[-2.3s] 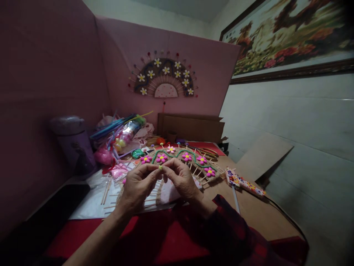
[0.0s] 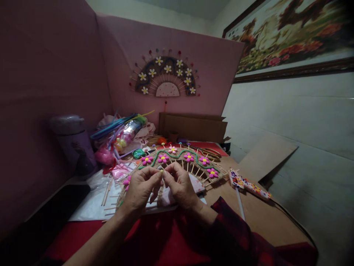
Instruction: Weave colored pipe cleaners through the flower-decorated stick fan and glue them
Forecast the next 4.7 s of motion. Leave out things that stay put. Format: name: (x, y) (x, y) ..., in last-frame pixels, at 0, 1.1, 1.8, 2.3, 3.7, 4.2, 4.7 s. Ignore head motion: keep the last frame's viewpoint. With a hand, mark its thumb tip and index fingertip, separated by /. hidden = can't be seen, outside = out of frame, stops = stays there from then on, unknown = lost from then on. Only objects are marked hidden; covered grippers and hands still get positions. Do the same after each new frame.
right hand: (164, 172)/(166, 176) (164, 173)/(160, 175) (164, 172)/(162, 180) (163, 175)/(163, 181) (163, 173)/(163, 181) (163, 177)/(166, 186) (163, 172)/(164, 182)

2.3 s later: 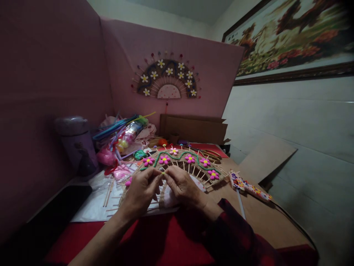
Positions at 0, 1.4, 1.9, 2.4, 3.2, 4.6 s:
left hand: (165, 176)/(165, 179) (165, 174)/(164, 180) (164, 179)/(164, 182) (165, 173)/(165, 174) (165, 178)/(166, 180) (164, 172)/(164, 172)
right hand: (165, 176)/(165, 182) (165, 174)/(166, 182) (165, 178)/(168, 187) (166, 174)/(167, 183) (165, 178)/(167, 186) (199, 173)/(201, 184)

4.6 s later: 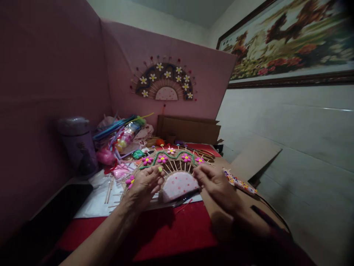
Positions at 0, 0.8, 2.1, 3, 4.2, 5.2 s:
small light-green pom-pom: (160, 169) (163, 170) (169, 178) stops
floral-patterned hot glue gun: (235, 181) (233, 178) (195, 185) stops
left hand: (164, 170)/(163, 170) (161, 172)/(163, 166) (171, 177)/(172, 179) stops
right hand: (195, 170)/(197, 180) (239, 186)/(233, 174) (190, 195)/(197, 211) (189, 195)/(192, 208) (191, 196)/(190, 206) (190, 195)/(194, 211)

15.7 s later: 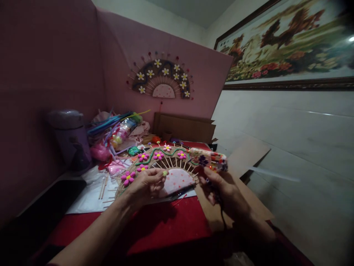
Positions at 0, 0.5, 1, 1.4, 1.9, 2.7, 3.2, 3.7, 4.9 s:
small light-green pom-pom: (165, 173) (163, 171) (154, 160) (126, 136) (130, 149) (127, 150) (130, 154) stops
floral-patterned hot glue gun: (211, 161) (226, 177) (222, 174) (226, 180) stops
left hand: (167, 173)/(165, 177) (166, 172)/(166, 173) (155, 164)/(154, 161) (128, 137)/(126, 138) (132, 149)/(131, 149) (131, 150)/(128, 151) (131, 154)/(130, 153) (132, 156)/(131, 155) (133, 157)/(132, 155)
right hand: (206, 168)/(201, 179) (229, 182)/(226, 174) (219, 172)/(217, 166) (161, 165)/(162, 167) (149, 176)/(154, 173) stops

